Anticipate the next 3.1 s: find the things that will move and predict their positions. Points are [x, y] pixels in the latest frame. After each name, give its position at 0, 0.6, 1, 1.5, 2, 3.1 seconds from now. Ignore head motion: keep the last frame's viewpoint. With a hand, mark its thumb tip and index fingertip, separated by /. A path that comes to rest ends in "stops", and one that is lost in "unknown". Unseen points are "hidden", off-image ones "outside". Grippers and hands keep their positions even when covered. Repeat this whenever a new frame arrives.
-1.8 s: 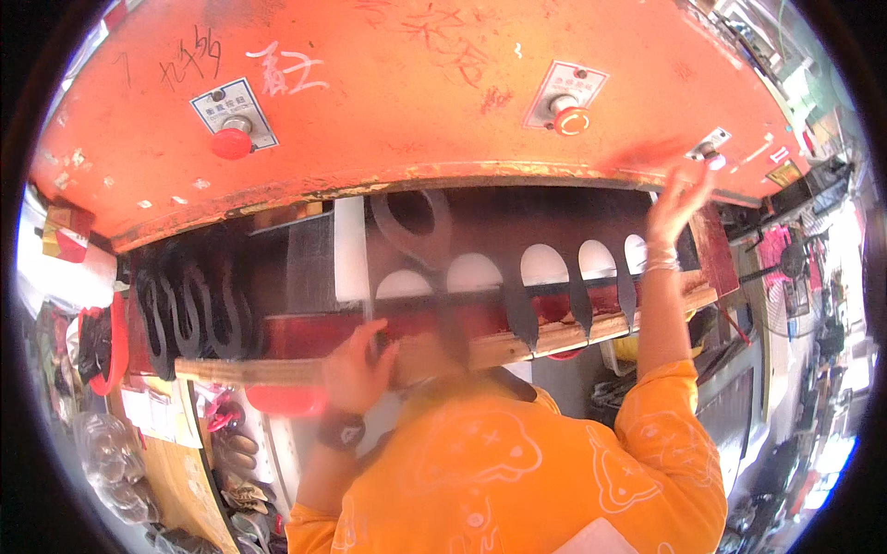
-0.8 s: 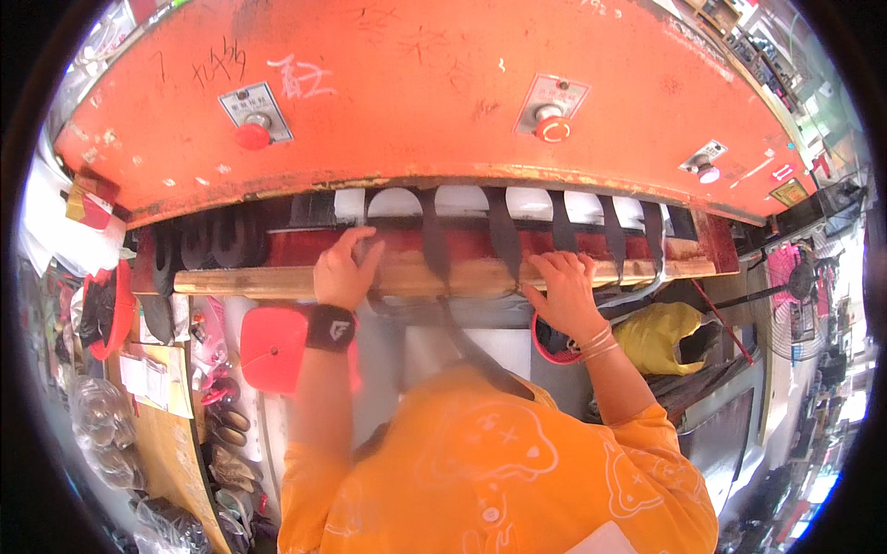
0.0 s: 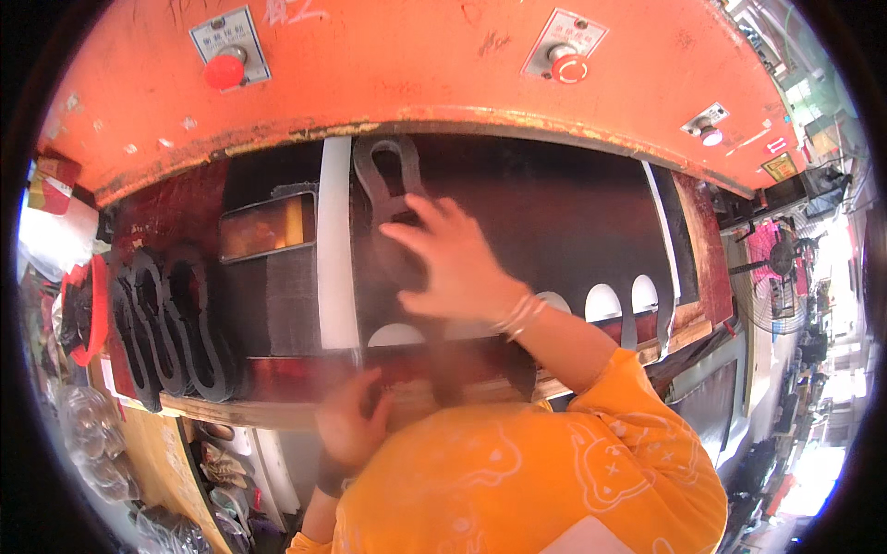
sole-shaped metal cutting die: [396, 205] [467, 200] [474, 171] hidden hidden [537, 204]
red sliding press table with wooden edge and white board: [457, 395] [453, 391] [465, 316] [474, 250] [476, 257] [478, 393]
left hand: [388, 396]/[374, 372] [388, 395]/[379, 372] [371, 311]/[364, 288] [356, 232]/[348, 212] [353, 233]/[346, 217] [374, 404]/[365, 387]
right hand: [411, 293]/[393, 226] [492, 261]/[490, 206] [714, 114]/[739, 125] [560, 240]/[558, 219] [548, 269]/[546, 241] [544, 273]/[539, 225]

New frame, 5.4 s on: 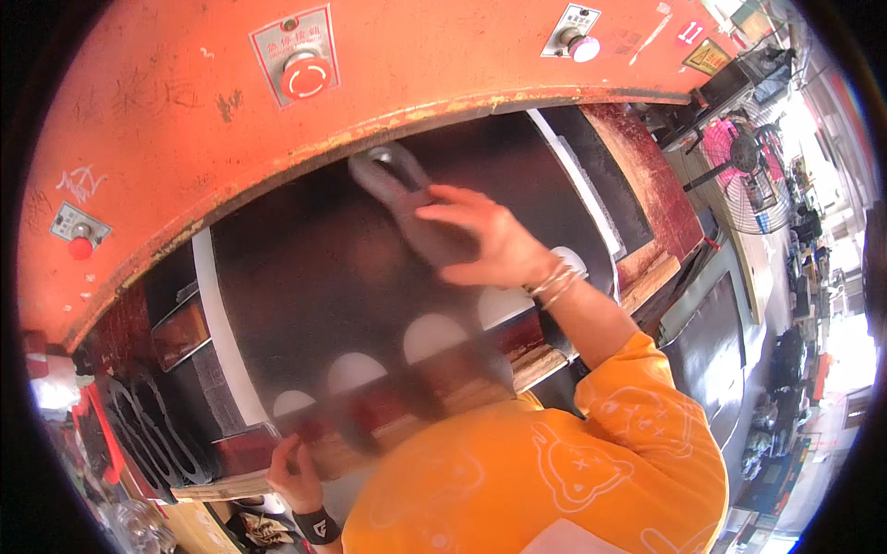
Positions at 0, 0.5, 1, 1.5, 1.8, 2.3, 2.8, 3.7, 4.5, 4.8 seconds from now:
sole-shaped metal cutting die: [413, 205] [458, 179] [454, 145] [448, 154] [445, 159] [439, 168] [522, 162] hidden [505, 123] [525, 151]
red sliding press table with wooden edge and white board: [430, 409] [423, 398] [404, 301] [399, 261] [408, 262] [434, 368] [458, 401] [409, 269] [416, 274] [427, 350]
left hand: [301, 448]/[293, 437] [294, 433]/[286, 424] [243, 340]/[237, 329] [217, 305]/[214, 295] [218, 303]/[215, 294] [270, 406]/[264, 398] [293, 447]/[289, 440] [220, 315]/[217, 304] [222, 315]/[211, 297] [263, 390]/[237, 370]
right hand: [447, 275]/[423, 213] [484, 207]/[482, 161] [561, 40]/[607, 31] [488, 233]/[488, 195] [486, 236]/[492, 191] [458, 218]/[466, 152] [530, 219]/[524, 175] [584, 79]/[604, 70] [562, 205]/[566, 203] [552, 192]/[564, 159]

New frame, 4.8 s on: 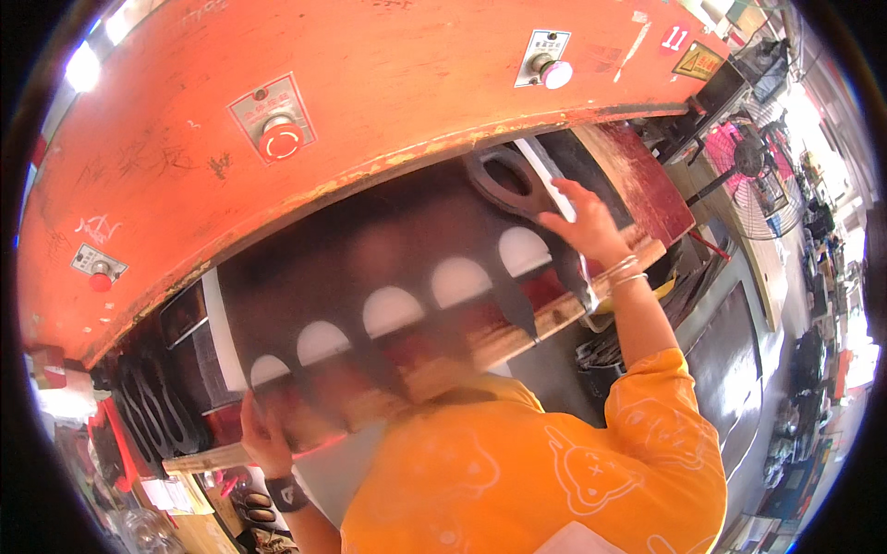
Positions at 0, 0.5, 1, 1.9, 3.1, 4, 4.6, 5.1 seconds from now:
sole-shaped metal cutting die: [516, 180] [557, 215] [616, 253] [509, 249] [288, 302] [284, 246] stops
black material sheet: [388, 249] [388, 249] [386, 275] [412, 329] [403, 334] [400, 310] [381, 261] [393, 265]
red sliding press table with wooden edge and white board: [423, 378] [400, 469] [400, 469] [400, 469] [400, 469] [204, 462] [189, 396] [186, 391]
left hand: [270, 413]/[247, 393] [306, 464]/[280, 441] [246, 350]/[238, 338] [281, 373]/[257, 351] [278, 369]/[245, 340] [260, 324]/[223, 286] [248, 341]/[230, 330] [235, 328]/[218, 317]
right hand: [542, 221]/[553, 186] [593, 260]/[588, 209] [656, 289]/[627, 262] [576, 330]/[549, 238] [370, 310]/[317, 263] [443, 218]/[441, 186] [579, 82]/[602, 69] [566, 206]/[574, 214]

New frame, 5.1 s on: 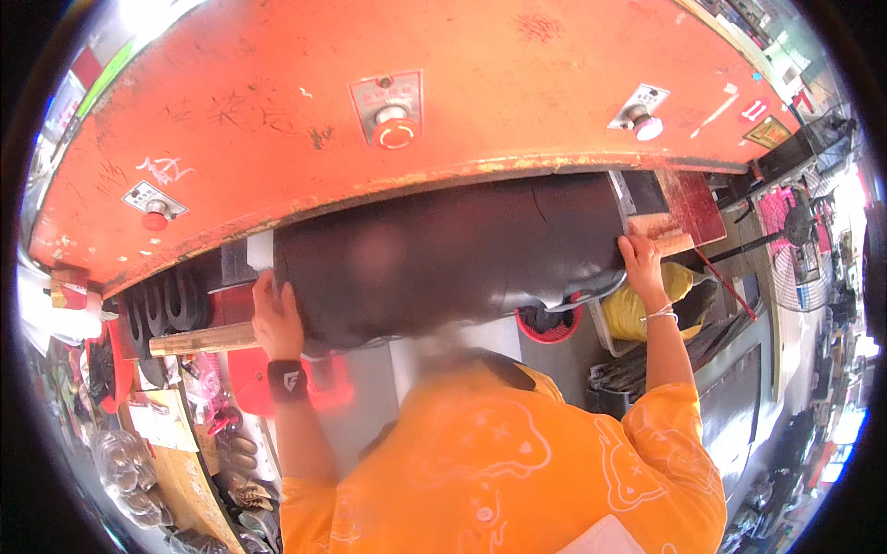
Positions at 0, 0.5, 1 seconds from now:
sole-shaped metal cutting die: [372, 229] [372, 229] [368, 280]
black material sheet: [450, 256] [455, 283] [474, 333]
red sliding press table with wooden edge and white board: [222, 338] [243, 384] [261, 448]
left hand: [285, 286]/[269, 271] [300, 335]/[275, 313] [337, 334]/[296, 306]
right hand: [621, 240]/[625, 248] [620, 246]/[629, 249] [398, 315]/[370, 258]

